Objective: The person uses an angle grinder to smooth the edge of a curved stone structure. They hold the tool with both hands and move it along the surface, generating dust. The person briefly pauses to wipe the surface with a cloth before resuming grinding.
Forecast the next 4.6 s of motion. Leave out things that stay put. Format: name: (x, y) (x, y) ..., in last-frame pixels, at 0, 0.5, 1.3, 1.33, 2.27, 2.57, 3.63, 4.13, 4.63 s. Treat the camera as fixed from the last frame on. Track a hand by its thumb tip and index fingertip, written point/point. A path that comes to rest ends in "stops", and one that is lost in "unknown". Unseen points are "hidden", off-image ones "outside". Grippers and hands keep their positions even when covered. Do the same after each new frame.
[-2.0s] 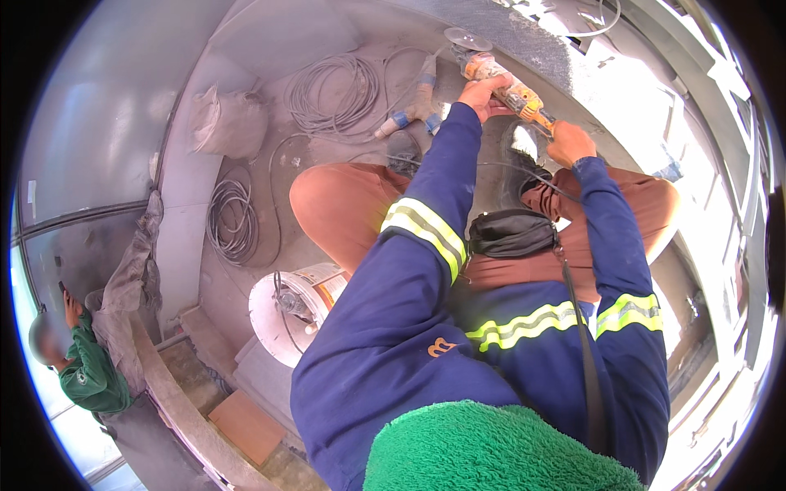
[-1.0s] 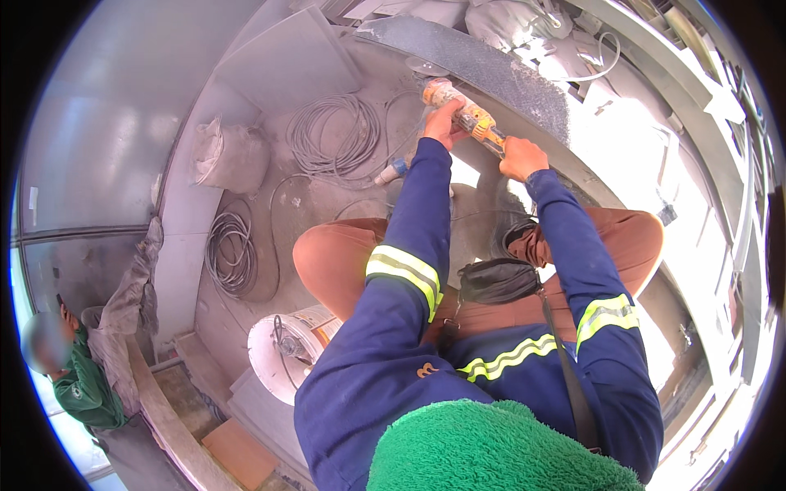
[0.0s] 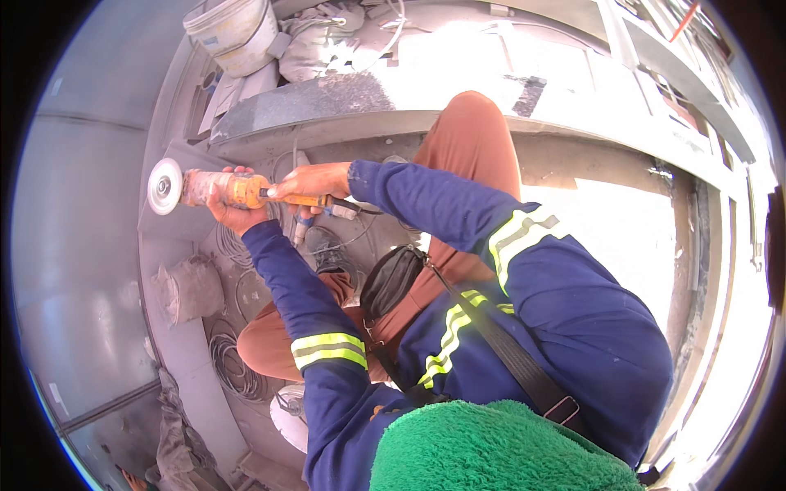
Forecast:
orange angle grinder: (231, 190) (219, 168) (217, 298) (216, 310) (235, 408) (242, 395) (226, 396) (224, 410) (222, 416)
torn cardboard piece: hidden hidden (465, 321) (465, 321) (503, 292) (500, 304) (466, 333) (423, 367) (421, 338)
left hand: (211, 190)/(227, 169) (186, 171)/(195, 133) (191, 298)/(198, 268) (189, 314)/(195, 283) (201, 408)/(210, 384) (203, 391)/(214, 363) (189, 388)/(204, 358) (192, 404)/(205, 381) (194, 412)/(209, 393)
right hand: (268, 192)/(285, 207) (267, 224)/(277, 198) (531, 225)/(535, 221) (537, 235)/(542, 233) (522, 298)/(508, 272) (493, 286)/(486, 283) (481, 380)/(476, 376) (467, 387)/(466, 393) (423, 317)/(429, 300)

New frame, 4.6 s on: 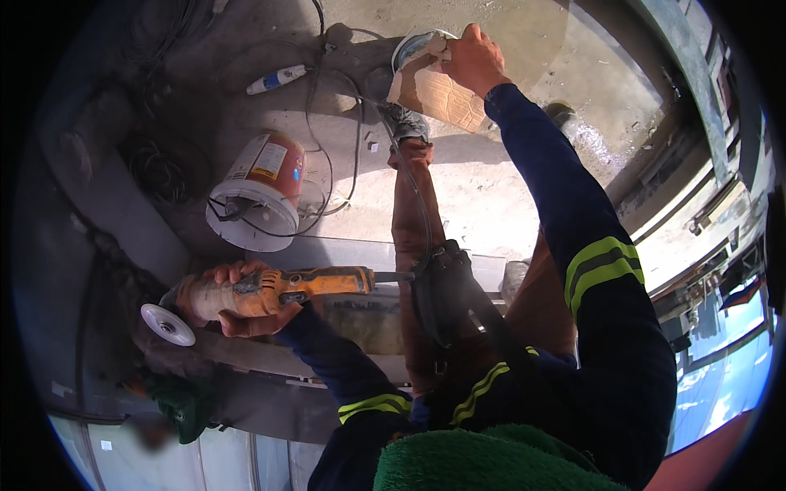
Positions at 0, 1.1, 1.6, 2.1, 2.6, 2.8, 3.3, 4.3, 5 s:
orange angle grinder: (248, 295) (322, 311) (508, 331) outside hidden outside hidden hidden hidden
torn cardboard piece: (436, 88) (537, 162) (561, 174) (561, 174) hidden hidden hidden hidden hidden
teal paint can with gold lid: (416, 55) (548, 138) (576, 126) (576, 126) hidden hidden hidden hidden hidden
left hand: (226, 325)/(209, 277) (283, 371)/(244, 281) (486, 394)/(455, 296) outside unknown
right hand: (441, 64)/(447, 43) (552, 172)/(550, 167) (599, 160)/(594, 149) (636, 73)/(601, 11) outside outside unknown

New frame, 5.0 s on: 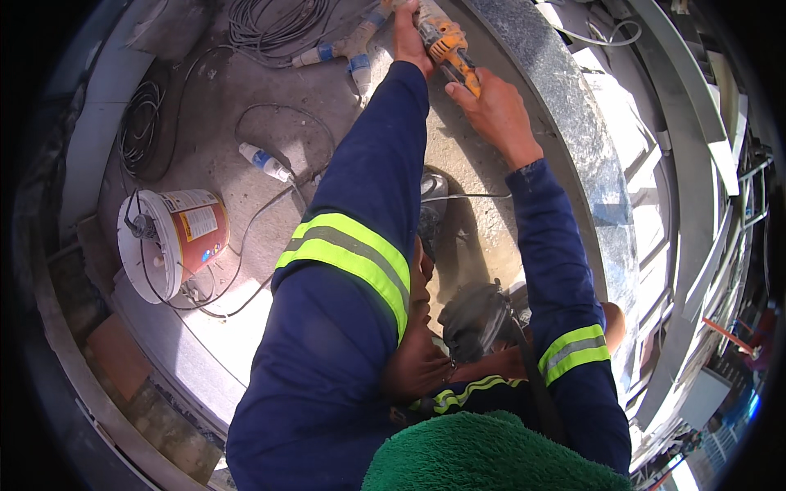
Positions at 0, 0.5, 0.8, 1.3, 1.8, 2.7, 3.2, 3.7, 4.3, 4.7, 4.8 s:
left hand: (407, 4)/(441, 14) (408, 2)/(444, 9) outside/(443, 4) outside/(450, 9) (409, 6)/(453, 20) (412, 9)/(441, 18) (413, 4)/(426, 8) (411, 3)/(426, 6) (417, 11)/(434, 13) (417, 14)/(431, 11) (416, 13)/(428, 10)

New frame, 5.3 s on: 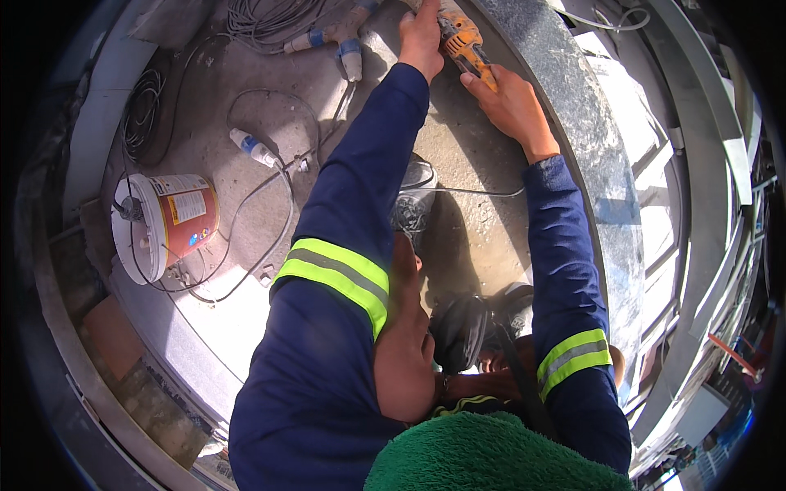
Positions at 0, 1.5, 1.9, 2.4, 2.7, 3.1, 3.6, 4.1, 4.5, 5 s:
left hand: (420, 11)/(432, 9) (429, 13)/(442, 10) (430, 7)/(444, 6) (431, 1)/(445, 1) (432, 4)/(445, 5) (440, 6)/(445, 14) (434, 2)/(443, 5) (438, 9)/(444, 14) (437, 16)/(443, 18) (436, 4)/(437, 7)
right hand: (466, 75)/(487, 82) (472, 84)/(493, 88) (471, 80)/(491, 82) (471, 75)/(490, 79) (473, 84)/(495, 91) (476, 90)/(498, 98) (472, 73)/(491, 80) (476, 88)/(498, 97) (481, 96)/(502, 105) (474, 75)/(493, 85)

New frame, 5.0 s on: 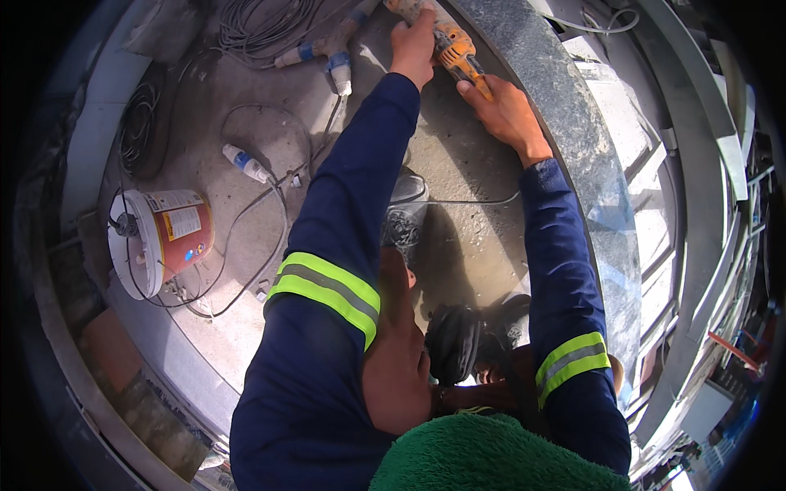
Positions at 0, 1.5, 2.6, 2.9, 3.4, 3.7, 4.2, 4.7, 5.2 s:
orange angle grinder: (447, 37) (448, 42) (458, 61) (453, 50) (452, 45) (455, 53) (460, 61) (463, 63) (458, 49)
left hand: (423, 15)/(425, 18) (419, 21)/(417, 24) (441, 30)/(432, 40) (423, 27)/(414, 32) (421, 22)/(415, 26) (425, 28)/(420, 31) (435, 34)/(423, 37) (439, 38)/(427, 40) (423, 31)/(417, 35)
right hand: (462, 86)/(482, 95) (462, 93)/(488, 99) (487, 135)/(501, 121) (483, 117)/(495, 106) (480, 109)/(492, 98) (484, 119)/(496, 108) (490, 130)/(503, 117) (494, 132)/(505, 120) (487, 114)/(497, 104)

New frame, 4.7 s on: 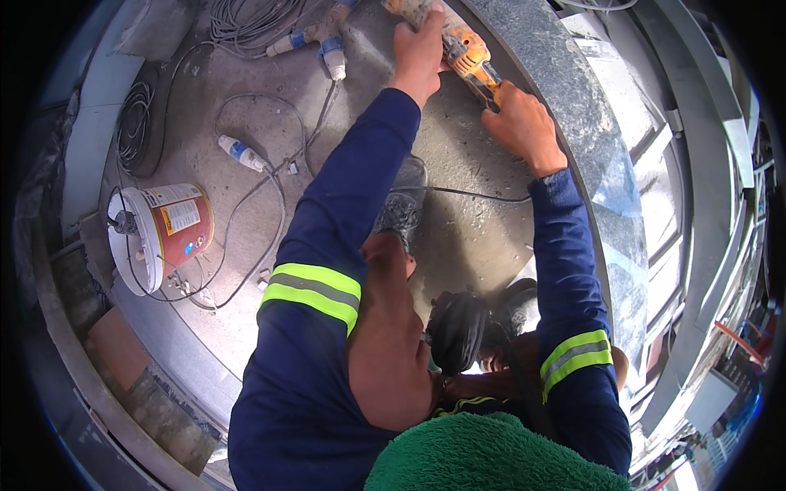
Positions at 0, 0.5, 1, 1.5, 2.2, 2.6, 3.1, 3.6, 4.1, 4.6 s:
left hand: (431, 17)/(420, 20) (415, 11)/(410, 16) (424, 15)/(415, 17) (433, 18)/(421, 16) (428, 25)/(419, 13) (433, 24)/(422, 16) (444, 23)/(431, 32) (428, 17)/(420, 22) (424, 18)/(418, 19) (439, 27)/(426, 24)
right hand: (492, 110)/(503, 98) (484, 92)/(494, 82) (488, 103)/(498, 91) (493, 114)/(504, 101) (484, 96)/(497, 86) (493, 108)/(504, 97) (500, 123)/(511, 109) (493, 107)/(503, 96) (491, 103)/(500, 91) (499, 119)/(509, 106)

